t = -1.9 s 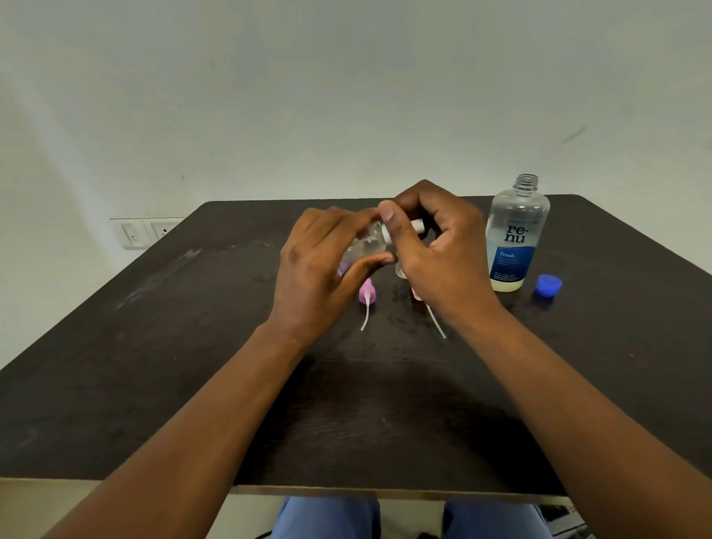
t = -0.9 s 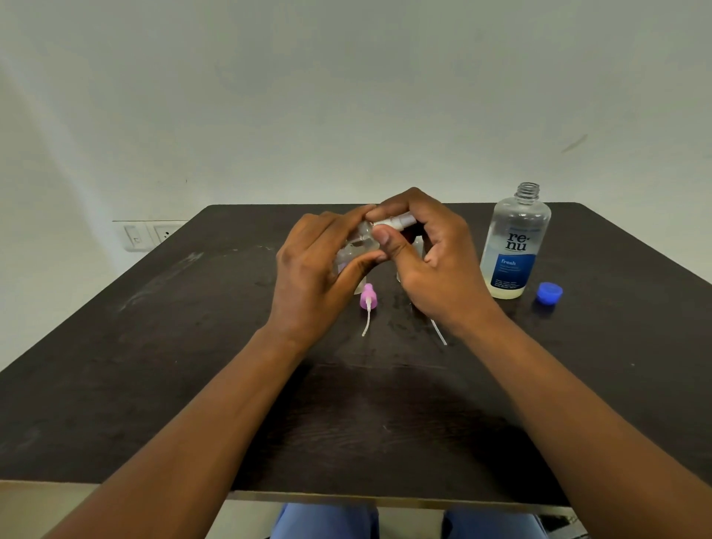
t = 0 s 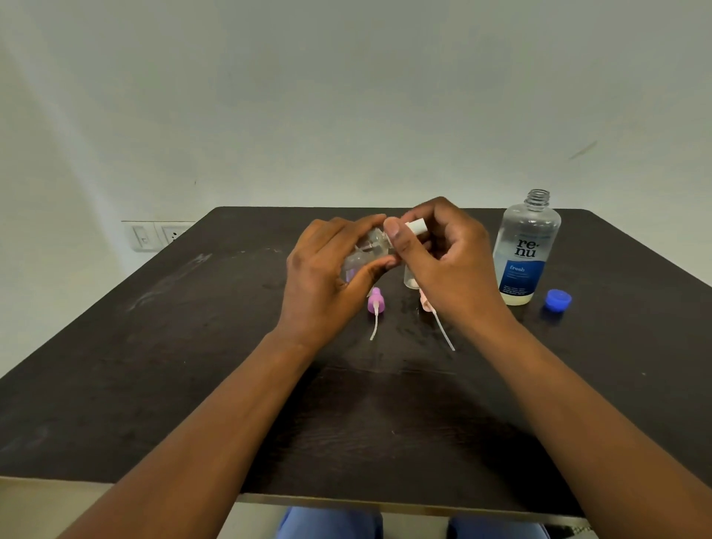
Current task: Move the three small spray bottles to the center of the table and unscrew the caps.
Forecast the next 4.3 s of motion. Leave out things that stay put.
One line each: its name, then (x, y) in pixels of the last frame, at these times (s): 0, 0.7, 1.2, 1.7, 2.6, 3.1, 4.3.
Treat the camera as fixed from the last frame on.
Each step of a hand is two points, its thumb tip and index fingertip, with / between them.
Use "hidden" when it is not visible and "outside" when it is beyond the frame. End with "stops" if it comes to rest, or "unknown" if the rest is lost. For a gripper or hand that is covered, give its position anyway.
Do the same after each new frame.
small clear plastic bottle: (366, 249) (307, 229) (306, 258) (305, 270) stops
white spray cap with tube: (409, 230) (481, 198) (380, 233) (360, 264) (312, 306) (317, 302) hidden
left hand: (391, 251)/(373, 217) (329, 216)/(316, 204) (325, 236)/(310, 233) (311, 248)/(314, 250) (217, 222)/(263, 225) (214, 224)/(262, 224) (410, 233)/(409, 212)
right hand: (390, 219)/(401, 225) (467, 206)/(471, 187) (371, 243)/(406, 212) (353, 268)/(362, 254) (292, 303)/(301, 289) (294, 293)/(310, 283) (518, 202)/(567, 174)

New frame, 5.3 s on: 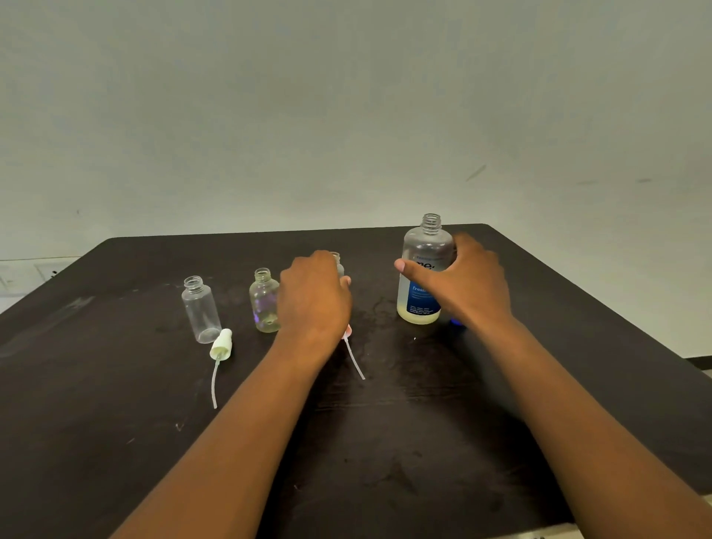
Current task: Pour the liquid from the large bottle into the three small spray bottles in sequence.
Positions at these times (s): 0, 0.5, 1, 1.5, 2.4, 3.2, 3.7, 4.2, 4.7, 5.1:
small clear plastic bottle: (337, 270) (359, 271) (371, 286) (378, 294) (378, 297) stops
large Renu bottle with blue label: (425, 271) (427, 255) (422, 247) (422, 249) (428, 249) (435, 247) stops
left hand: (344, 271)/(329, 276) (379, 254)/(355, 247) (391, 278)/(371, 266) (397, 286)/(378, 270) stops
right hand: (393, 258)/(430, 248) (395, 244)/(434, 225) (396, 264)/(423, 216) (401, 273)/(420, 218) (416, 273)/(416, 219) (424, 273)/(416, 221) (426, 274)/(416, 220) stops

